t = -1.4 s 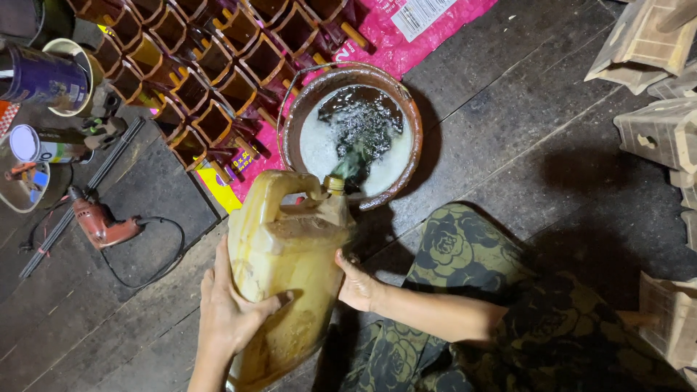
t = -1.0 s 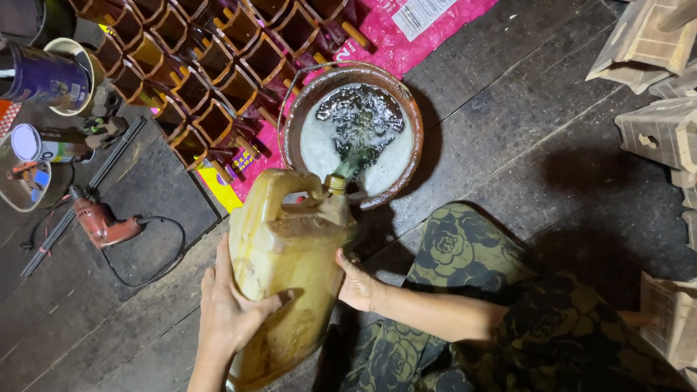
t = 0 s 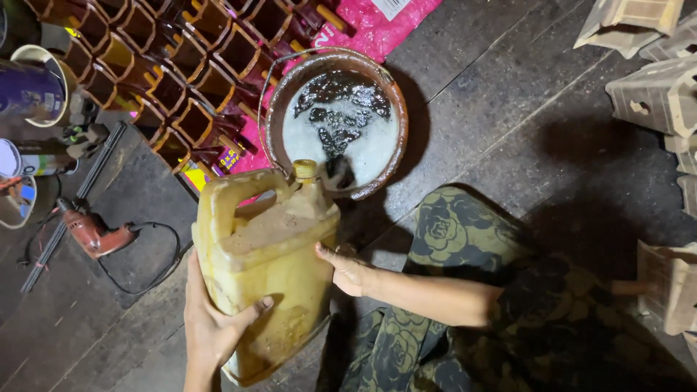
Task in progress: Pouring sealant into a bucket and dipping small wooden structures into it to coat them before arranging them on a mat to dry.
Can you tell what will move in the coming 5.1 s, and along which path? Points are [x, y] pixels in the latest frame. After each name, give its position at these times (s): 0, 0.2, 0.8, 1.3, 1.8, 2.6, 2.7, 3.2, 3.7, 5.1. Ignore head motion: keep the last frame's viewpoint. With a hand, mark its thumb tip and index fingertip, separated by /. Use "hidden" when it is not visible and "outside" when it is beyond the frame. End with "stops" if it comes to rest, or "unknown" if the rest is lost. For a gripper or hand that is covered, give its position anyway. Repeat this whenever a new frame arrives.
yellow plastic jerrycan: [268, 261] [268, 257] [273, 248] [275, 244] [276, 242] [277, 240] [277, 239] [278, 239] [277, 240] [174, 348]
left hand: [270, 298]/[202, 236] [269, 293]/[200, 234] [272, 275]/[198, 221] [272, 267]/[210, 212] [271, 264]/[204, 210] [271, 262]/[205, 204] [271, 261]/[209, 203] [275, 259]/[213, 200] [274, 258]/[213, 201] [227, 389]/outside
right hand: [318, 248]/[310, 247] [320, 243]/[313, 239] [324, 230]/[313, 235] [324, 225]/[314, 229] [325, 223]/[307, 225] [328, 221]/[306, 224] [328, 221]/[306, 224] [327, 221]/[305, 224] [328, 220]/[304, 221] [208, 336]/[206, 284]

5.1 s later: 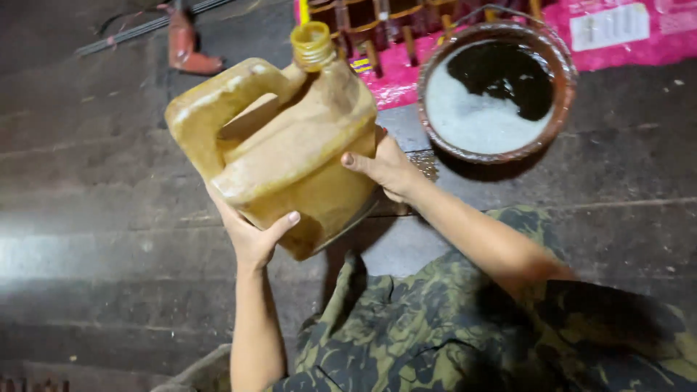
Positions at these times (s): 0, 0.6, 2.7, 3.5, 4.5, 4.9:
yellow plastic jerrycan: [285, 150] [201, 207] [268, 179] [263, 186] [270, 181] [268, 180]
small brownish screw cap: hidden [384, 215] hidden hidden hidden [232, 142]
left hand: [297, 217]/[222, 167] [251, 247]/[166, 280] [303, 213]/[252, 215] [308, 213]/[248, 220] [314, 213]/[256, 217] [304, 210]/[251, 215]
right hand: [327, 158]/[334, 124] [378, 185]/[383, 178] [243, 153]/[234, 141] [231, 151]/[210, 141] [234, 149]/[236, 133] [244, 153]/[232, 135]

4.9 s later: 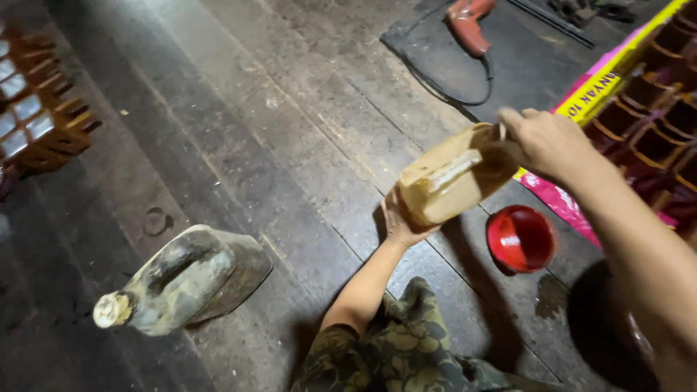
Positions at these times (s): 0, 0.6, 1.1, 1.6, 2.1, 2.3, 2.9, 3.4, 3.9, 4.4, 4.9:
yellow plastic jerrycan: [455, 176] [445, 178] [462, 177] [422, 136] outside outside outside outside stops
small brownish screw cap: [503, 132] [504, 131] [504, 130] [434, 57] outside outside hidden hidden hidden hidden hidden
dirty gray jerrycan: [191, 280] [191, 280] [191, 280] [191, 280] [191, 280] [191, 280] [191, 280] [191, 280] [203, 264] [222, 221] [325, 75]
left hand: [442, 222]/[400, 181] [444, 224]/[395, 184] [431, 179]/[414, 149] [403, 120]/[390, 111] outside outside outside [57, 222]/[22, 218] [171, 234]/[160, 248] [217, 231]/[206, 214] [311, 72]/[297, 45]
right hand: [494, 147]/[503, 126] [488, 142]/[495, 132] [524, 175]/[538, 151] [436, 223]/[443, 212] [429, 189]/[446, 178] [428, 191]/[444, 181] [428, 188]/[445, 178] [426, 191]/[435, 177] [440, 226]/[445, 209] [454, 237]/[459, 218] [481, 252]/[486, 238]

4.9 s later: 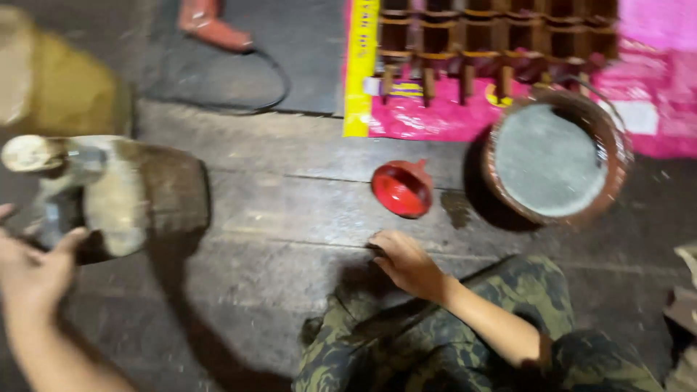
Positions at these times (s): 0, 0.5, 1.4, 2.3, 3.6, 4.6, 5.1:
dirty gray jerrycan: [114, 196] [102, 128] [100, 104] [102, 122] [102, 122] hidden hidden
red plastic funnel: [402, 189] [397, 188] [394, 191] [191, 55] [104, 26] hidden hidden
left hand: [82, 232]/[37, 221] [38, 143]/outside [23, 117]/outside [223, 184]/[189, 186] [233, 178]/[197, 182] unknown
right hand: [377, 259]/[372, 244] [424, 198]/[429, 176] [427, 188]/[430, 178] [238, 55]/[239, 45] [255, 163]/[242, 145] [679, 287]/[690, 276] [671, 320]/[680, 310]

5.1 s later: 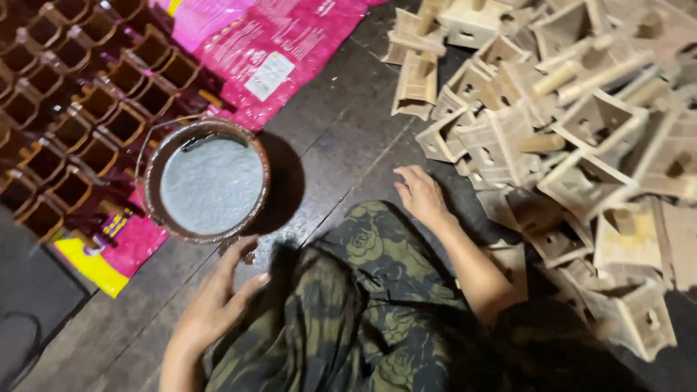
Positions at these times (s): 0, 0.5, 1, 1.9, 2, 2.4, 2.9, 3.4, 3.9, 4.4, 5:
left hand: [262, 279]/[255, 243] [324, 163]/[325, 136] [277, 39]/[250, 36] [298, 49]/[262, 32] [299, 50]/[263, 31] [289, 22]/[259, 23] [289, 20]/[259, 24] [299, 48]/[264, 34] [266, 17]/[243, 14] outside/[209, 2] [239, 6]/[216, 17]
right hand: [397, 184]/[395, 171] [394, 146]/[394, 134] [368, 36]/[373, 34] outside outside outside outside outside outside outside outside

